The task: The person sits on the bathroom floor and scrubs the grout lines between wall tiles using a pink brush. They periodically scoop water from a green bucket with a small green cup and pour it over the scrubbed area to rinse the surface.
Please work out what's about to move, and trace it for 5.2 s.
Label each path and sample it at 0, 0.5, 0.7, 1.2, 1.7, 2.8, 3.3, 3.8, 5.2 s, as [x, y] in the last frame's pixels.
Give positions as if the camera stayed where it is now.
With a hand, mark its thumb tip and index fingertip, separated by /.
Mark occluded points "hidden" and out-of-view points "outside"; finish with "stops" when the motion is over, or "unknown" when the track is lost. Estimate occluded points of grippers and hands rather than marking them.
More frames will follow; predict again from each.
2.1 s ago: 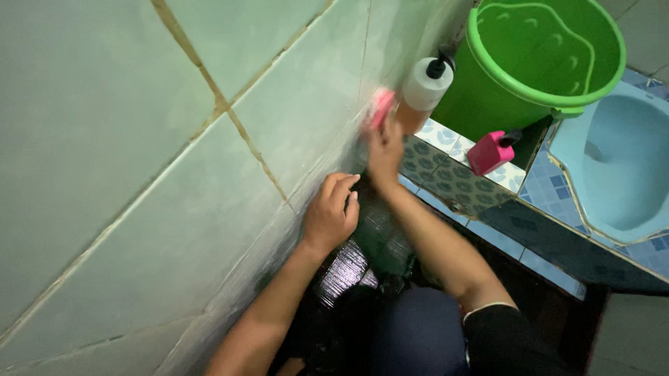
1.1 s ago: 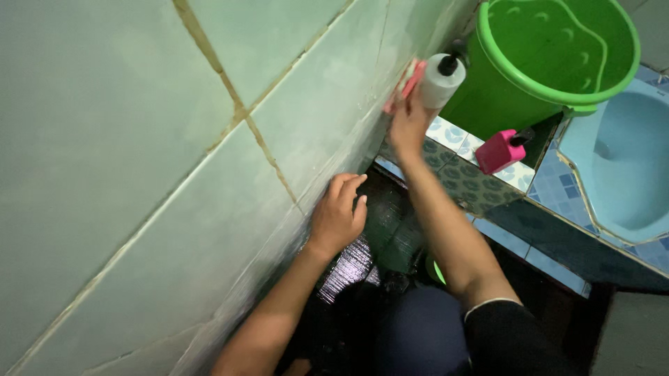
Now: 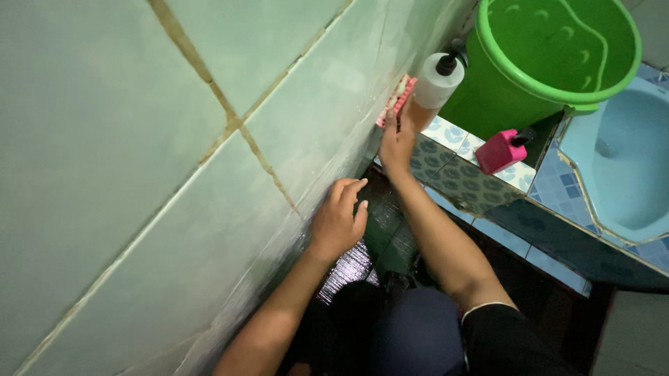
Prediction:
pink scrub brush: [397, 101] [390, 115] [384, 138] [382, 140] [374, 152] [370, 177] [380, 214] [379, 216] [368, 225]
left hand: [365, 204]/[363, 180] [364, 206]/[362, 182] [363, 205]/[360, 182] [363, 207]/[362, 183] [363, 207]/[362, 185] [366, 192]/[361, 185] [386, 212]/[388, 215] [386, 215]/[386, 218] [376, 224]/[376, 225]
right hand: [390, 112]/[404, 99] [383, 128]/[401, 111] [381, 135]/[388, 130] [379, 140]/[392, 131] [372, 147]/[388, 132] [373, 198]/[381, 163] [449, 264]/[453, 262] [433, 271]/[435, 263] [452, 270]/[453, 279]

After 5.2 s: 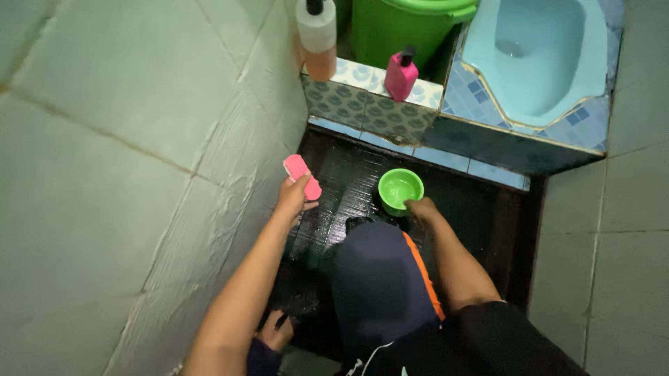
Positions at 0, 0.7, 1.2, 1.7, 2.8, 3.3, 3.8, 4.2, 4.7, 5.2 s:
pink scrub brush: [302, 178] [278, 173] [269, 182] [255, 193] [243, 223] [240, 229] [243, 224] [276, 200] [278, 191] [281, 175]
small green cup with handle: [400, 192] [330, 160] [333, 139] [352, 158] [301, 196] [261, 199] [298, 166] [301, 180] [305, 182] [298, 186]
left hand: [308, 174]/[311, 176] [282, 169]/[288, 171] [274, 178]/[280, 180] [260, 186]/[266, 193] [247, 218]/[254, 221] [244, 224]/[248, 224] [248, 216]/[253, 220] [282, 197]/[285, 204] [284, 188]/[280, 193] [290, 188]/[283, 188]
right hand: [402, 200]/[406, 207] [351, 153]/[353, 157] [350, 131]/[355, 124] [372, 141]/[379, 140] [340, 160]/[343, 147] [303, 159]/[310, 145] [332, 143]/[338, 132] [336, 158]/[340, 141] [332, 155]/[345, 144] [324, 160]/[345, 143]

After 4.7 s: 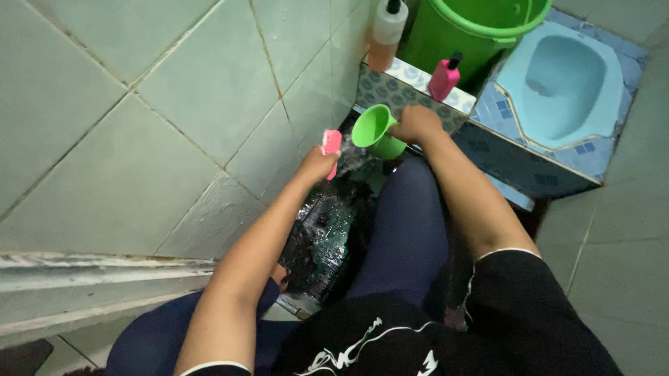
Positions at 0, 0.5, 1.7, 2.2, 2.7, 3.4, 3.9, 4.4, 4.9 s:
pink scrub brush: [331, 154] [338, 142] [497, 0] outside outside outside outside outside [395, 73]
small green cup with handle: [376, 131] [367, 128] outside outside [505, 20] [502, 10] [500, 1] outside outside
left hand: [339, 152]/[332, 157] [343, 155]/[335, 155] [490, 16]/[488, 1] outside outside outside outside outside [404, 65]/[379, 56]
right hand: [392, 132]/[404, 128] [386, 131]/[406, 125] [605, 11]/[605, 36] outside/[568, 1] [522, 29]/[523, 29] [486, 46]/[494, 46] [515, 4]/[527, 15] outside outside

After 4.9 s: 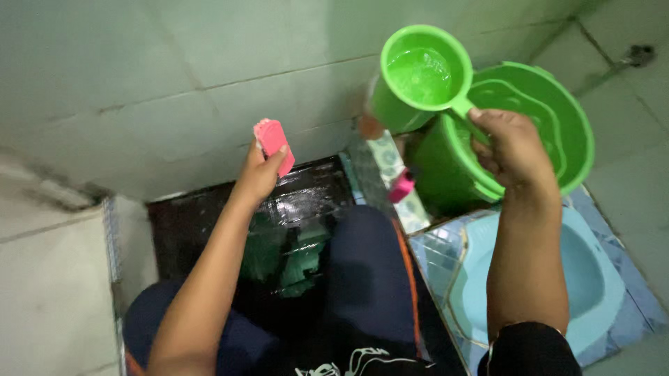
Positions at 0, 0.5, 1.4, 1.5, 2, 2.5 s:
pink scrub brush: [274, 146] [179, 155] [130, 169] [118, 172] [118, 170] [127, 173]
small green cup with handle: [421, 77] [268, 170] [222, 185] [193, 173] [168, 155] [201, 155]
left hand: [283, 144]/[269, 121] [182, 149]/[185, 146] [126, 161]/[134, 162] [114, 167]/[117, 165] [111, 163]/[124, 163] [123, 166]/[130, 164]
right hand: [474, 111]/[476, 128] [299, 161]/[315, 177] [231, 171]/[242, 176] [207, 160]/[216, 164] [194, 148]/[203, 152] [229, 154]/[235, 158]

